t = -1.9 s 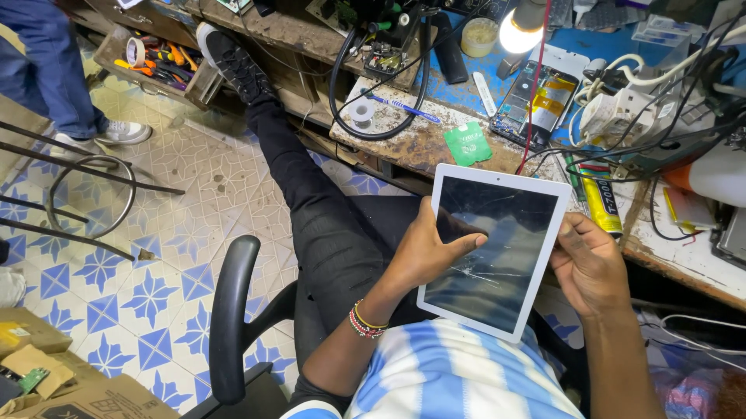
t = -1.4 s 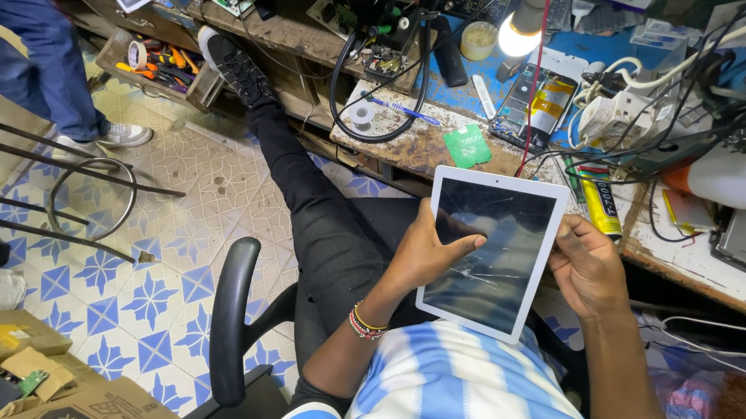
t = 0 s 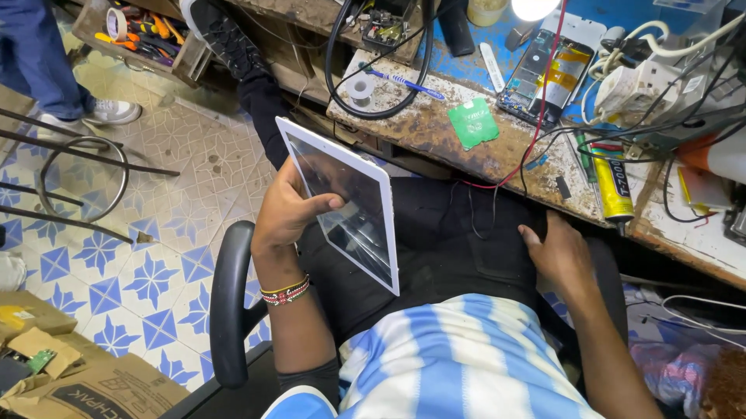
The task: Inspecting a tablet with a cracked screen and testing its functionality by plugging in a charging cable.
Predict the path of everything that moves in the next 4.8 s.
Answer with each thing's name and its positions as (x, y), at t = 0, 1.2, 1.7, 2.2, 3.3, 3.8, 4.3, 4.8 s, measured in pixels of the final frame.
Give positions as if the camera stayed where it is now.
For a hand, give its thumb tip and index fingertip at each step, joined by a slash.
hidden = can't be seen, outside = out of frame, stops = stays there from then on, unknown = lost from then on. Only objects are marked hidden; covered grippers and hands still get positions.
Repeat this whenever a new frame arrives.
white tablet with cracked screen: (344, 206) (366, 224) (392, 241) (417, 273) (392, 243) (389, 231) (368, 215) (365, 212)
thin black cable: (527, 175) (528, 207) (515, 244) (518, 223) (480, 235) stops
left hand: (349, 202)/(330, 172) (359, 222)/(347, 201) (388, 249)/(385, 203) (411, 281)/(414, 243) (397, 248)/(401, 202) (393, 249)/(403, 206) (367, 194)/(387, 198) (367, 190)/(385, 196)
right hand: (525, 227)/(547, 215) (516, 287)/(537, 268) (570, 380)/(547, 352) (525, 308)/(534, 263) (628, 280)/(630, 269) (722, 313)/(715, 303) outside outside

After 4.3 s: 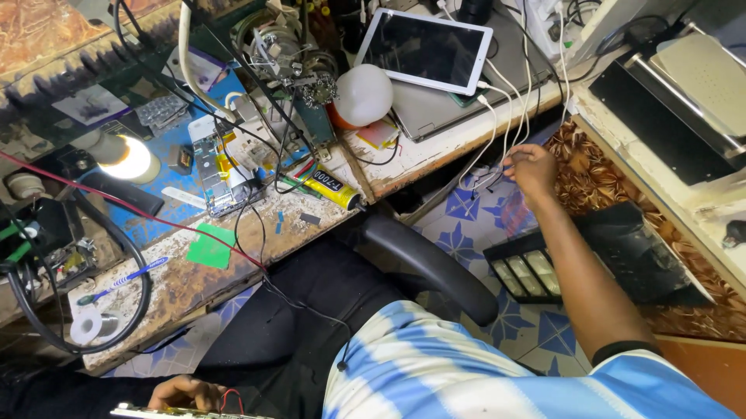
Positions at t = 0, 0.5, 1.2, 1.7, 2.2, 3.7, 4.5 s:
white tablet with cracked screen: (192, 413) (191, 412) (218, 409) (229, 398) (224, 402) (253, 410) (260, 400)
white charging cable: (511, 114) (511, 114) (500, 100) (487, 90) (526, 105) (301, 355) (329, 365)
left hand: (172, 402)/(196, 380) (169, 399)/(197, 378) (230, 413)/(198, 374) (233, 406)/(204, 368) (233, 414)/(204, 372) outside/(228, 406) (255, 418)/(227, 388)
right hand: (518, 158)/(510, 152) (503, 161)/(498, 153) (492, 100)/(496, 88) (472, 87)/(474, 83) (524, 83)/(529, 69) (324, 343)/(300, 345) (350, 367)/(320, 359)

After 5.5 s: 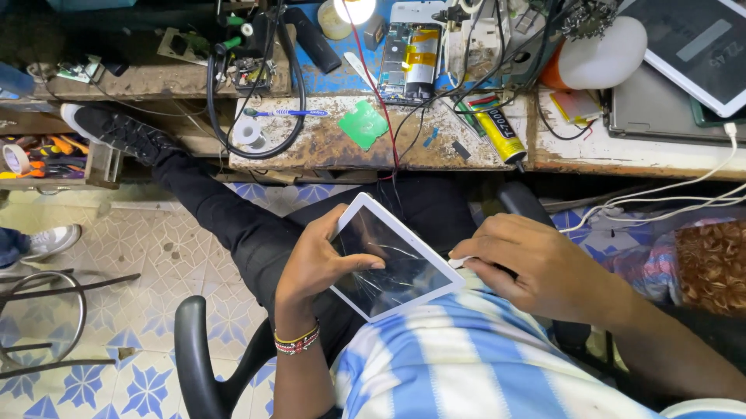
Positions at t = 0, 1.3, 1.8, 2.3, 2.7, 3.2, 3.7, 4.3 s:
white charging cable: (469, 261) (517, 217) stops
left hand: (386, 264)/(375, 222) (370, 267)/(359, 227) (369, 268)/(361, 223) (369, 268)/(362, 221) (371, 268)/(361, 222) (371, 265)/(360, 221) (372, 264)/(360, 221) (386, 257)/(371, 221)
right hand: (467, 267)/(453, 259) (454, 278)/(462, 298) stops

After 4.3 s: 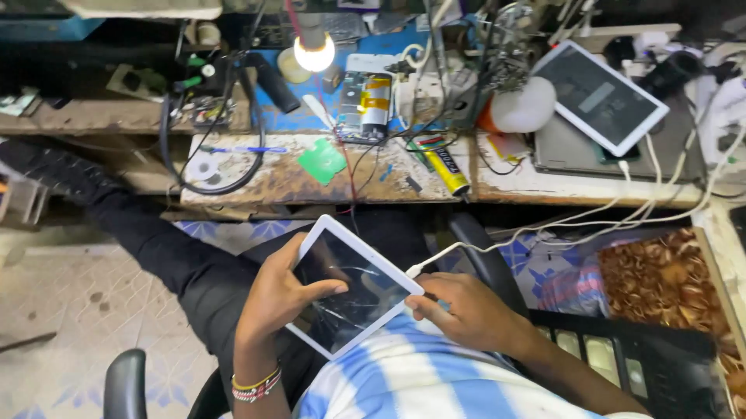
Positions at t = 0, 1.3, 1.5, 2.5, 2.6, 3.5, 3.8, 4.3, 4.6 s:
white tablet with cracked screen: (347, 287) (355, 280) (353, 279) (340, 320) (349, 315) (380, 268) stops
white charging cable: (469, 246) (469, 246) (469, 246) (548, 334) (558, 336) (542, 329) (542, 332) stops
left hand: (349, 285)/(333, 250) (351, 284)/(333, 243) (348, 284)/(323, 262) (337, 352)/(334, 351) (348, 351)/(344, 352) (356, 293)/(369, 300) (359, 293)/(371, 301) (367, 300)/(374, 308) (371, 300)/(375, 310)
right hand: (411, 299)/(419, 319) (413, 302)/(415, 304) (414, 302)/(412, 301) (483, 318)/(390, 264) (481, 254)/(387, 271) (458, 277)/(421, 247) (464, 274)/(425, 247) (473, 283)/(437, 262) (473, 285)/(439, 265)

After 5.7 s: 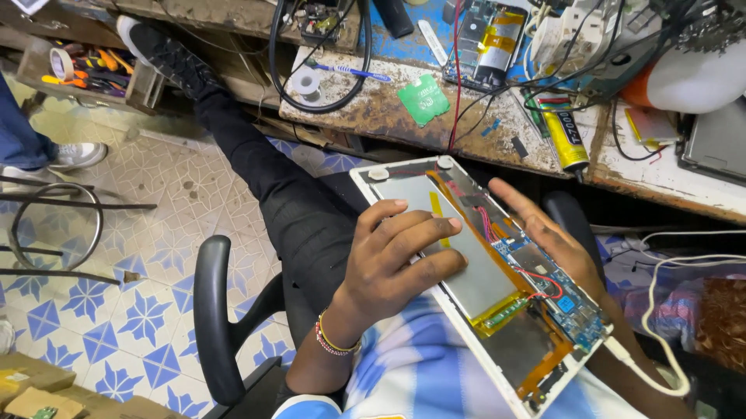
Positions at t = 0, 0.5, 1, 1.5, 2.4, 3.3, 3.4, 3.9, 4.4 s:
white tablet with cracked screen: (484, 279) (491, 255) (482, 210) (487, 246) (500, 226) (461, 217) (460, 216) (462, 218) (472, 221)
white charging cable: (670, 361) (721, 319) (683, 164) (690, 309) (688, 221) (571, 118) (569, 117) (571, 119) (583, 116)
left hand: (450, 249)/(457, 259) (450, 245)/(451, 223) (439, 231)/(412, 179) (435, 234)/(426, 220) (457, 236)/(445, 210) (454, 212)/(448, 191) (452, 212)/(447, 189) (450, 214)/(444, 192) (459, 220)/(449, 193)
right hand: (532, 218)/(493, 183) (522, 227)/(484, 218) (497, 264)/(479, 281) (586, 288)/(603, 276) (600, 259)/(610, 235) (527, 218)/(513, 211) (525, 214)/(512, 211) (525, 213)/(512, 218) (538, 213)/(525, 217)

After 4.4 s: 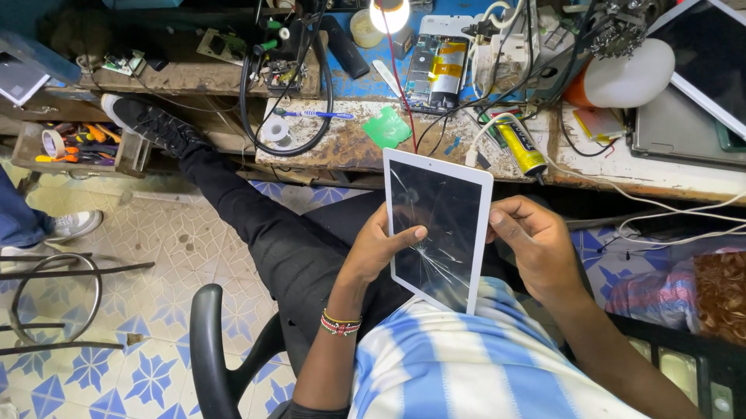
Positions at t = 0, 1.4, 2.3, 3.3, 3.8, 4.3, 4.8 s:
white tablet with cracked screen: (437, 230) (455, 229) (456, 228) (457, 233) (453, 226) (445, 231) (439, 232)
white charging cable: (515, 121) (530, 122) (533, 121) (547, 129) (530, 123) (519, 128) (515, 128)
left hand: (425, 231)/(416, 208) (417, 254)/(407, 213) (418, 254)/(405, 222) (405, 246)/(396, 250) (415, 229)/(409, 229) (425, 223)/(423, 215) (425, 220)/(419, 214)
right hand: (492, 213)/(483, 219) (522, 211)/(508, 201) (522, 210)/(507, 201) (519, 226)/(512, 199) (530, 211)/(515, 211) (500, 226)/(493, 231) (493, 227)/(487, 234)

